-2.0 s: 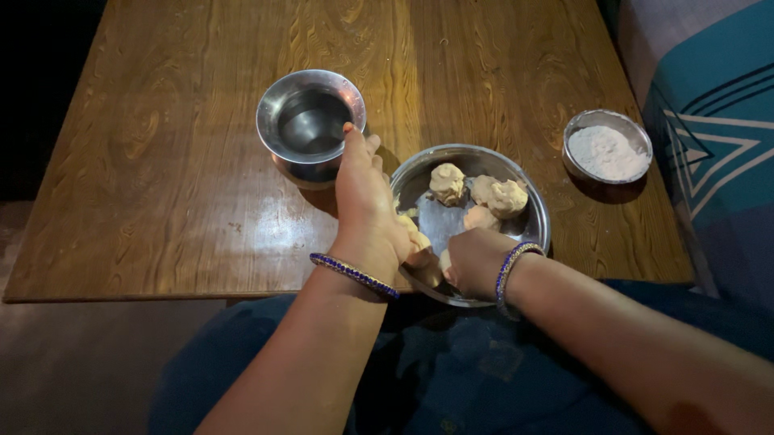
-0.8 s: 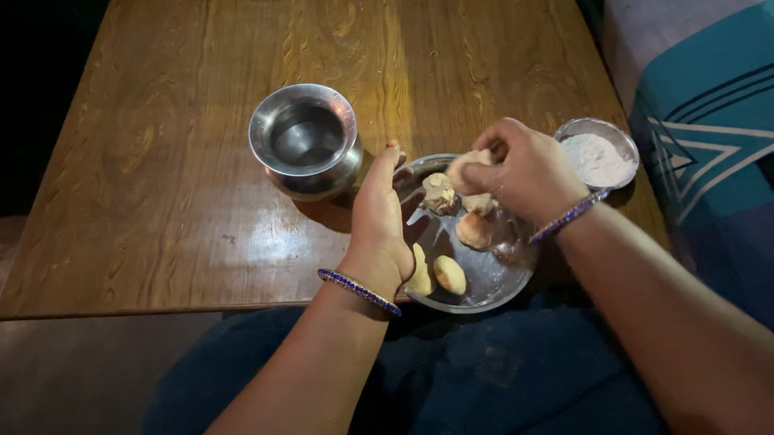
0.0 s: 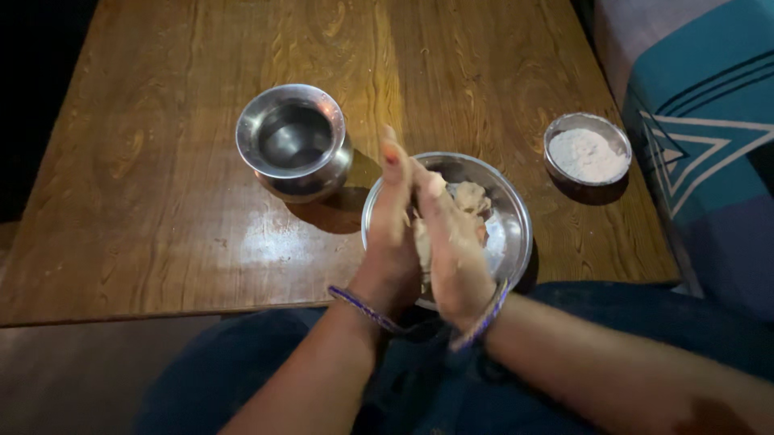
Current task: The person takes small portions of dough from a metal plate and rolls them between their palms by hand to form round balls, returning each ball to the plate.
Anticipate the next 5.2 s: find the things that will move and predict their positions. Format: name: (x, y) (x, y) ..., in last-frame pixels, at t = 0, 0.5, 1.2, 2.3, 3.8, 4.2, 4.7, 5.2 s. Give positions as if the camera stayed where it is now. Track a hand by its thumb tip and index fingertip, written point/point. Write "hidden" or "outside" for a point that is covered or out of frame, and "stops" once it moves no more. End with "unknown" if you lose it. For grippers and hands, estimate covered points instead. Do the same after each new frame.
round dough ball: (422, 239) (424, 237) (427, 233) (411, 253) (436, 244) (420, 248) (444, 207) (425, 259)
left hand: (388, 161)/(428, 148) (404, 187)/(423, 154) (360, 172)/(383, 144) (368, 168)/(408, 153) (402, 188)/(458, 186) (387, 172)/(441, 178) (483, 209)/(443, 138) (354, 171)/(370, 123)
right hand: (434, 187)/(400, 160) (469, 166)/(444, 149) (462, 185)/(426, 170) (446, 224)/(417, 188) (468, 188)/(445, 153) (455, 214)/(428, 171) (536, 98)/(498, 100) (458, 194)/(421, 170)

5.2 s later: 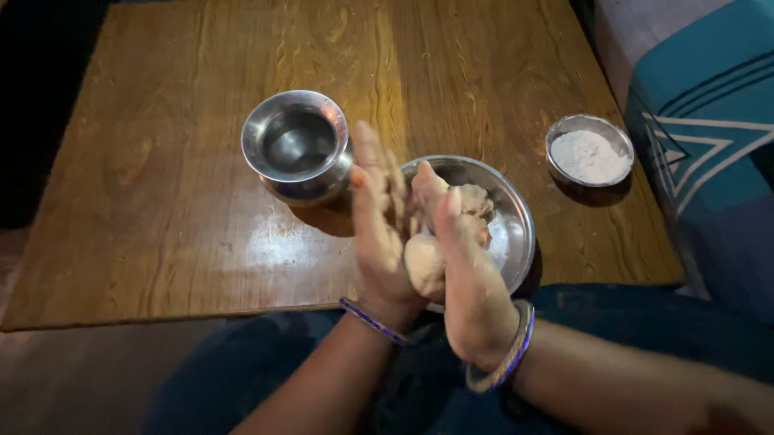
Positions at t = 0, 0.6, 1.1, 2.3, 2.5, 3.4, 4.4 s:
round dough ball: (424, 262) (430, 254) (422, 254) (419, 253) (425, 251) (453, 243) (457, 236)
left hand: (350, 176)/(366, 127) (368, 184)/(388, 137) (359, 177)/(394, 139) (360, 177)/(402, 146) (470, 196)/(446, 156) (400, 208)/(391, 136) (382, 204)/(392, 140)
right hand: (456, 196)/(420, 173) (458, 191)/(419, 180) (457, 195)/(424, 176) (470, 215)/(431, 164) (505, 179)/(483, 108) (503, 131)/(484, 104) (508, 138)/(475, 125)

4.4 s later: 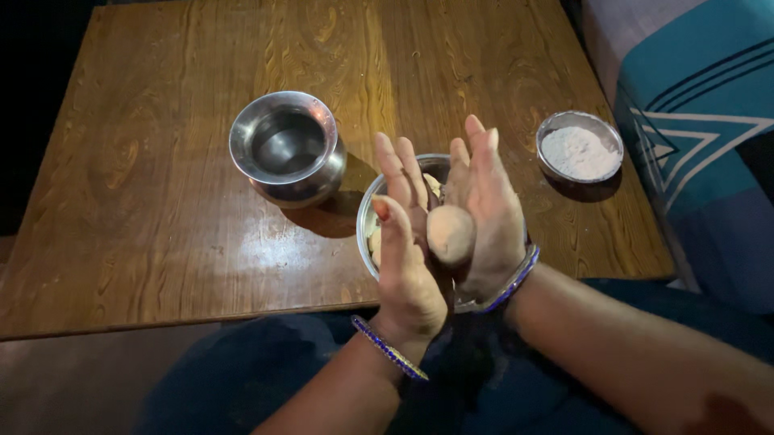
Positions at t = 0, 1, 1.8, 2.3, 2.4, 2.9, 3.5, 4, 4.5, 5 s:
round dough ball: (450, 233) (441, 239) (426, 245) (456, 214) (452, 211) (445, 214) (418, 255) (430, 256) (436, 241) (420, 247)
left hand: (371, 202)/(383, 138) (376, 192)/(379, 133) (329, 151)/(344, 134) (359, 165)/(387, 160) (354, 166)/(387, 161) (359, 170)/(389, 163) (388, 163)/(402, 140) (388, 185)/(397, 149) (380, 189)/(395, 149) (364, 183)/(394, 141)
right hand: (499, 133)/(467, 121) (466, 160)/(462, 110) (388, 247)/(382, 220) (434, 137)/(444, 191) (442, 132)/(435, 189) (430, 176)/(412, 177) (415, 196)/(412, 166) (445, 203)/(426, 174) (461, 180)/(410, 160) (470, 178)/(433, 152)

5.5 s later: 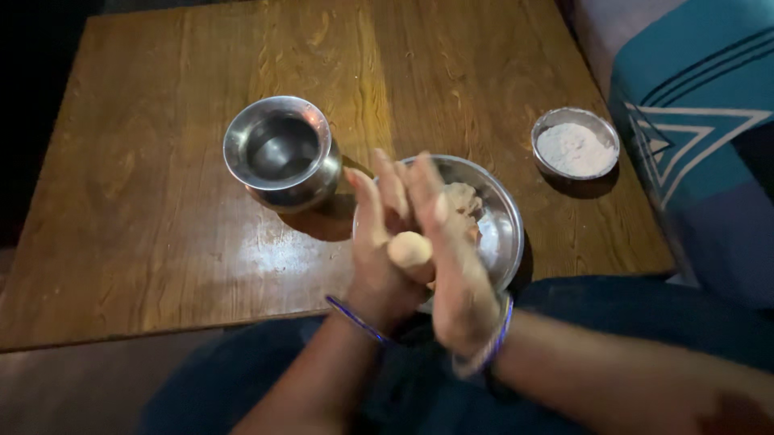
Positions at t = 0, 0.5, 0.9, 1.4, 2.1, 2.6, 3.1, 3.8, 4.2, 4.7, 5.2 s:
round dough ball: (410, 251) (400, 256) (418, 246) (432, 210) (434, 251) (435, 258) (435, 256) (441, 230) (441, 228) (447, 218) (452, 203)
left hand: (354, 180)/(411, 155) (359, 175)/(421, 165) (373, 172)/(425, 157) (465, 198)/(412, 142) (389, 205)/(363, 127) (377, 206)/(368, 124) (365, 198)/(357, 123) (364, 191)/(376, 143) (363, 185)/(384, 144) (372, 181)/(398, 149) (363, 161)/(406, 163)
right hand: (447, 206)/(425, 159) (441, 218)/(421, 175) (447, 208)/(432, 154) (494, 109)/(486, 86) (483, 152)/(459, 124) (488, 173)/(441, 144) (490, 180)/(450, 150) (482, 152)/(463, 124) (482, 147)/(464, 134) (477, 143)/(444, 146) (445, 144)/(440, 183)

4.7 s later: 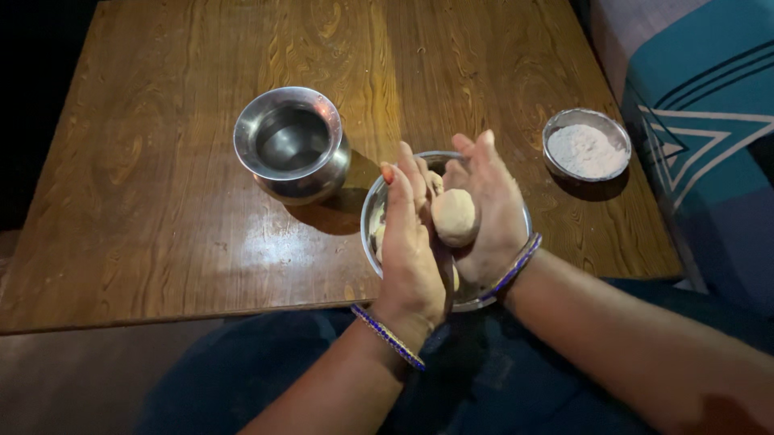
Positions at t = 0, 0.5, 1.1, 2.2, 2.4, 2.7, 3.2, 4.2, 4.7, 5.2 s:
round dough ball: (453, 216) (459, 201) (455, 174) (461, 193) (469, 203) (434, 177) (464, 209) (425, 246) (406, 263) (409, 257)
left hand: (379, 177)/(405, 146) (369, 158)/(412, 161) (377, 171)/(416, 164) (375, 168)/(401, 159) (376, 172)/(400, 161) (374, 172)/(410, 160) (365, 166)/(396, 156) (373, 164)/(389, 137) (374, 164)/(394, 136) (348, 170)/(380, 136)
right hand: (485, 141)/(451, 143) (453, 141)/(447, 180) (454, 124)/(415, 160) (449, 146)/(436, 163) (455, 132)/(461, 181) (455, 138)/(415, 164) (450, 137)/(454, 189) (420, 215)/(422, 176) (437, 218)/(424, 185) (443, 212)/(418, 186)

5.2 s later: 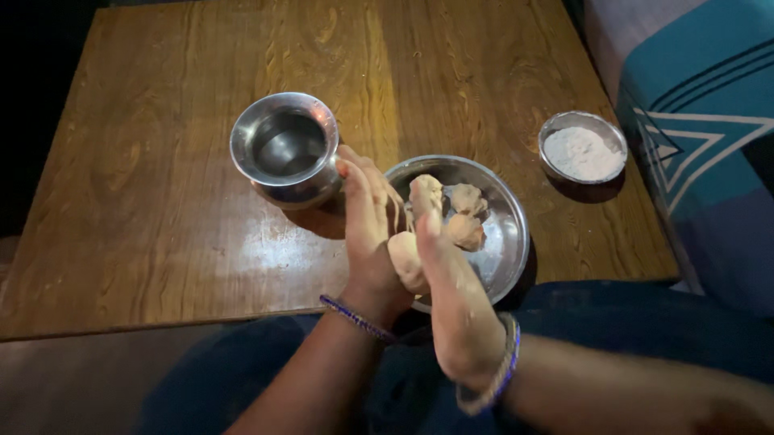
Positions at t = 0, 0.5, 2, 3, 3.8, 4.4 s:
round dough ball: (409, 260) (417, 255) (465, 249) (454, 243) (438, 267) (452, 239)
left hand: (348, 173)/(380, 139) (356, 178)/(391, 144) (454, 186)/(441, 158) (394, 193)/(400, 142) (373, 204)/(364, 118) (392, 210)/(384, 132)
right hand: (443, 215)/(418, 189) (464, 198)/(428, 171) (501, 167)/(487, 115) (503, 146)/(486, 120) (498, 191)/(454, 151) (505, 149)/(458, 129)

